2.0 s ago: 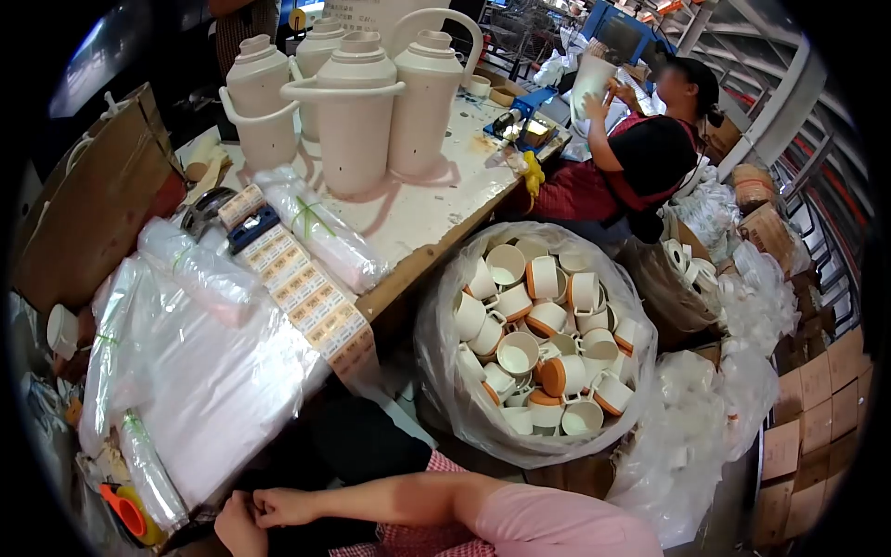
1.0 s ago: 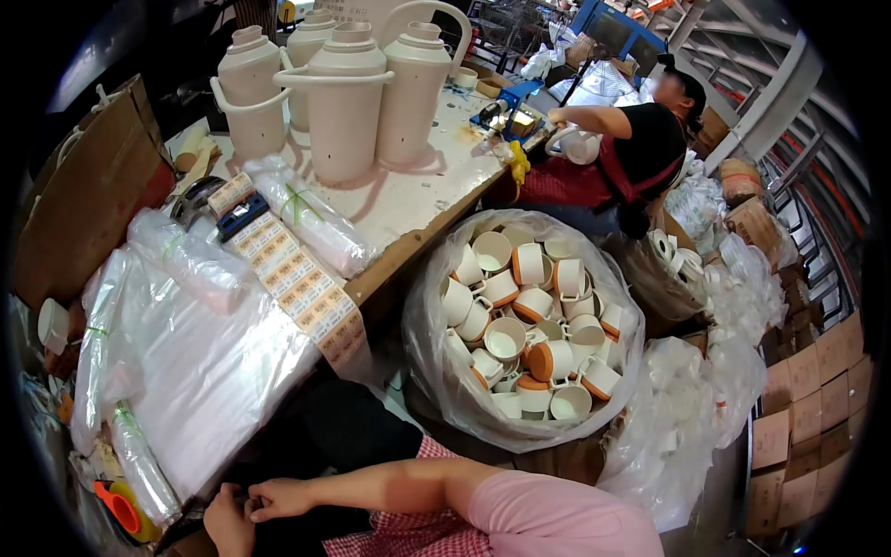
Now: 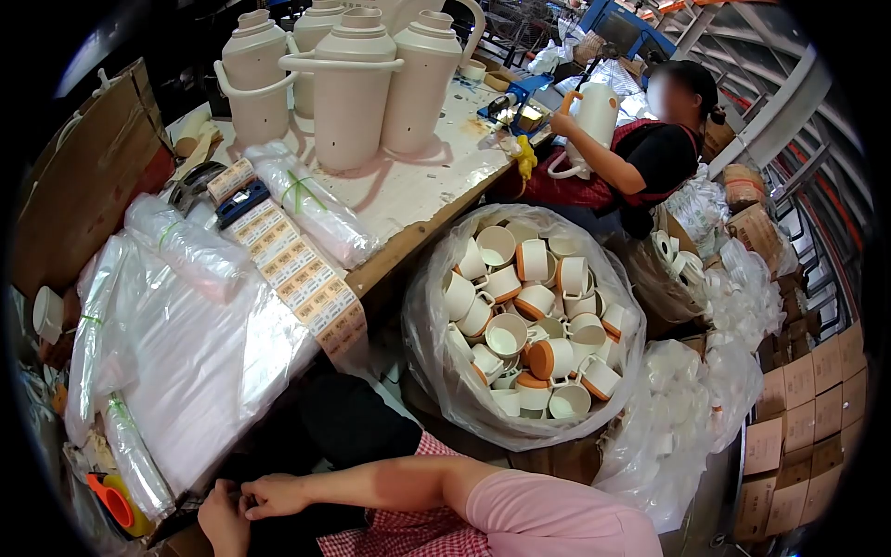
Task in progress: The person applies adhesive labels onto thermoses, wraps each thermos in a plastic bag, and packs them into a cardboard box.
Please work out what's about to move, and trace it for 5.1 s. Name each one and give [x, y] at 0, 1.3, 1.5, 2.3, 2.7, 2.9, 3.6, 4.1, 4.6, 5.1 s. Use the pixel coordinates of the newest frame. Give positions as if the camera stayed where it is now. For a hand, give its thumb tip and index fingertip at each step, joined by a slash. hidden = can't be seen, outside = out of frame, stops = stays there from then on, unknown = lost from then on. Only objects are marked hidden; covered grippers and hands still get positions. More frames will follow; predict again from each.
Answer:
white thermos with orange handle: [593, 123] [593, 123] [593, 123] [593, 123] [593, 123] [554, 340] [556, 366] [576, 378] [492, 447] [350, 519]
left hand: [243, 503]/[231, 492] [245, 502]/[232, 491] [244, 502]/[232, 492] [248, 496]/[234, 489] [258, 503]/[242, 489] [259, 502]/[243, 490] [258, 511]/[239, 496] [260, 515]/[242, 499] [390, 545]/[366, 528] [305, 551]/[270, 521]
right hand: [252, 518]/[259, 506] [253, 518]/[255, 505] [253, 518]/[256, 505] [255, 503]/[254, 490] [445, 316]/[449, 304] [489, 325]/[499, 312] [511, 332]/[508, 320] [553, 333]/[558, 314] [541, 435]/[521, 402] [554, 359]/[558, 337]

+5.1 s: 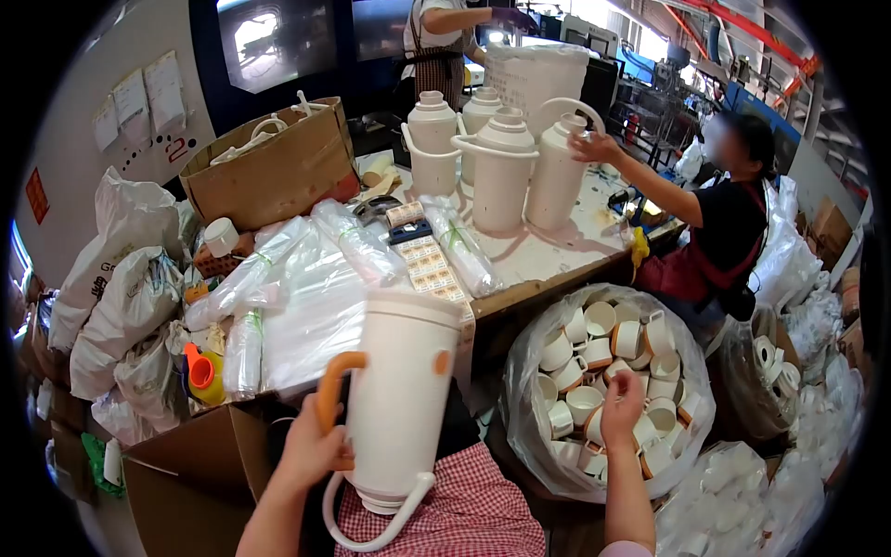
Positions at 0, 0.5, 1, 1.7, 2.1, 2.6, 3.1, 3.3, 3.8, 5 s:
white thermos with orange handle: [400, 397] [388, 409] [343, 389] [379, 412] [358, 405] [358, 414] stops
white cup lid with orange top: hidden [609, 422] [594, 397] [395, 518] [397, 506] stops
strip of barcode labels: [433, 272] [433, 272] [433, 272] [433, 272] [443, 289] [446, 277] [447, 272] [446, 272] [437, 275] [431, 280]
left hand: [345, 437]/[337, 407] [329, 449]/[323, 435] [288, 433]/[295, 427] [323, 442]/[314, 431] [320, 439]/[299, 416] [465, 322]/[460, 311] [473, 321]/[469, 318] [472, 326]/[469, 321] [471, 328]/[468, 323] [418, 363]/[423, 341]
right hand: [604, 398]/[612, 381] [597, 427]/[615, 406] [594, 390]/[629, 366] [464, 437]/[463, 411] [472, 348]/[483, 332] [471, 329]/[475, 322] [468, 330]/[471, 327] [473, 331]/[471, 322] [485, 318]/[475, 320] [458, 365]/[462, 363]

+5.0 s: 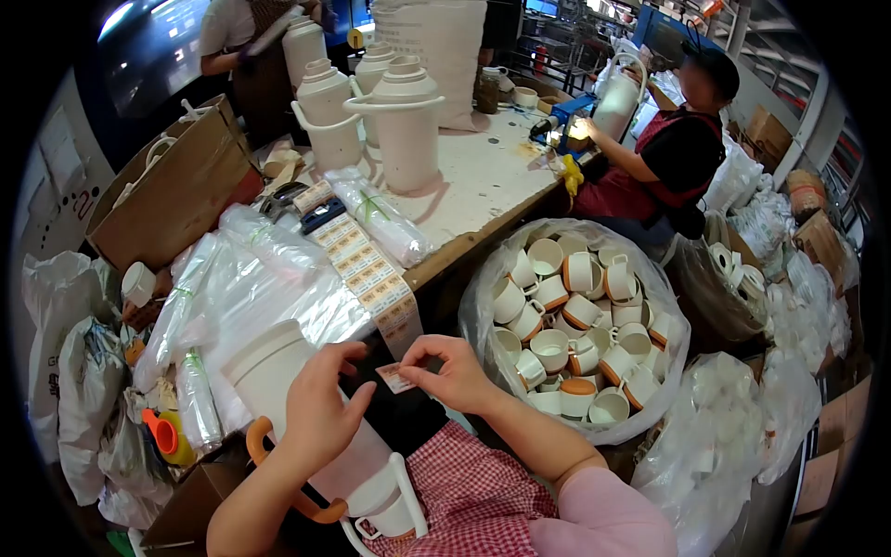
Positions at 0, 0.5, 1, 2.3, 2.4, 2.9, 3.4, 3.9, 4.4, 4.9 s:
white thermos with orange handle: [323, 439] [331, 432] [340, 414] [419, 428] [411, 429] [418, 431] [406, 431] [412, 433] [425, 379] [267, 425]
white cup lid with orange top: [393, 521] [393, 519] hidden [354, 526] [349, 525] hidden hidden hidden hidden [369, 517]
barcode label: [395, 377] [395, 363] [309, 369] [416, 405] [404, 411] [406, 422] [383, 437] [401, 438] hidden hidden
clear plastic bag: hidden hidden hidden hidden hidden [274, 333] [280, 341] [306, 358] [330, 398] [232, 463]
left hand: [359, 387]/[356, 362] [325, 477]/[296, 452] [351, 462]/[324, 450] [274, 391]/[267, 376] [260, 340]/[243, 331] [282, 359]/[277, 361] [249, 333]/[263, 342] [273, 382]/[282, 393] [320, 504]/[317, 497] outside
right hand: [405, 373]/[408, 369] [403, 354]/[404, 352] [312, 359]/[318, 355] [391, 348]/[386, 322] [389, 348]/[380, 320] [359, 311]/[326, 332] [320, 360]/[318, 354] [360, 323]/[359, 324] [413, 375]/[416, 367] [331, 532]/[314, 510]

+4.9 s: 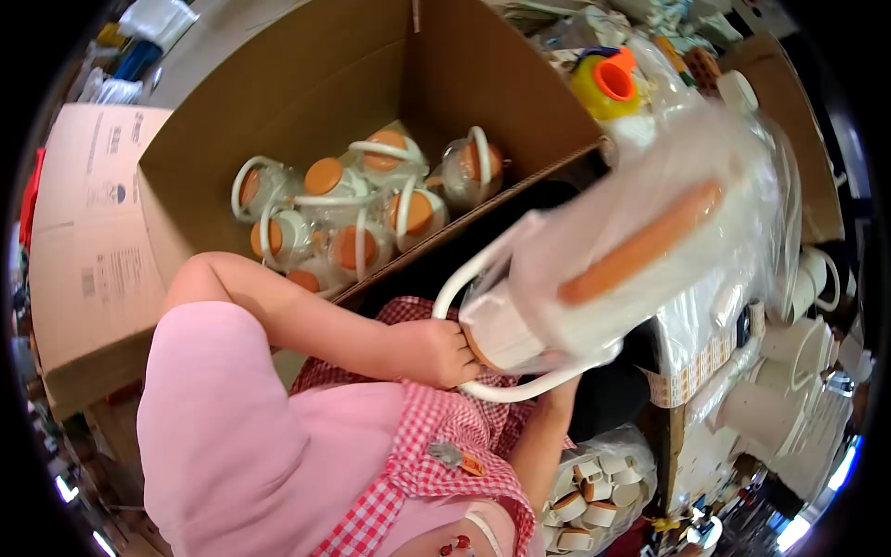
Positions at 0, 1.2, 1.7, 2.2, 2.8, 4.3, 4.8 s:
white thermos with white carry handle: [763, 415] [763, 415] [763, 415] [763, 424] [740, 483] [732, 508] [732, 508]
white thermos with white carry handle: [791, 344] [791, 344] [791, 344] [791, 344] [791, 349] [795, 347] [779, 420]
white thermos with white carry handle: [797, 393] [797, 393] [797, 393] [797, 393] [797, 393] [774, 445] [762, 472]

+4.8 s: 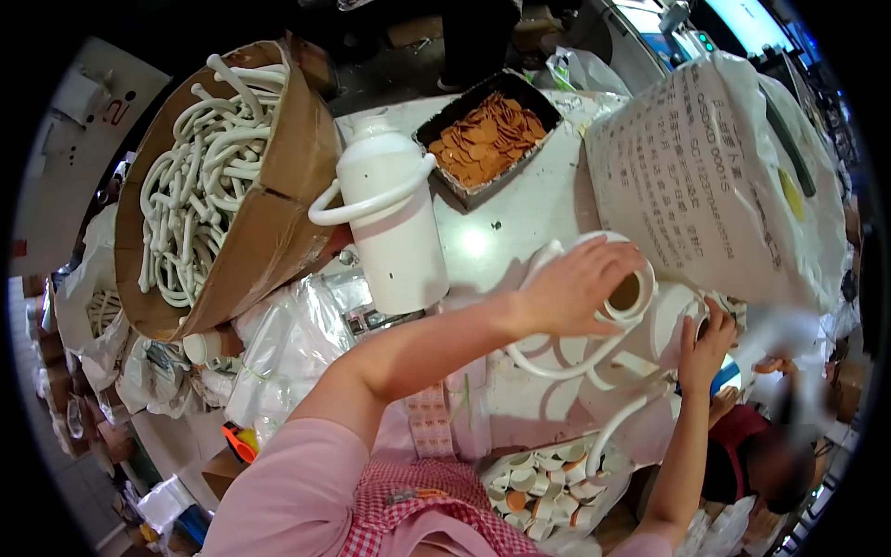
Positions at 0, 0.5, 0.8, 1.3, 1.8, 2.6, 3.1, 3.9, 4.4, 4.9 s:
white thermos with white carry handle: [391, 223] [394, 230] [405, 251] [416, 281] [480, 253] [485, 259] stops
left hand: [612, 325]/[634, 257] [364, 217]/[347, 213] [311, 257]/[287, 258] [397, 475]/[377, 459] [493, 374]/[497, 354] [409, 467]/[413, 449] [394, 503]/[395, 481] [391, 527]/[390, 506] [351, 521]/[347, 501] [334, 517]/[332, 497]
right hand: [690, 322]/[711, 300] [691, 323]/[717, 307] [486, 436]/[567, 374] [445, 335]/[503, 302] [461, 311]/[483, 293] [490, 469]/[494, 465] [478, 457]/[487, 448] [470, 479]/[479, 476] [449, 478]/[451, 479] [435, 482]/[440, 481]

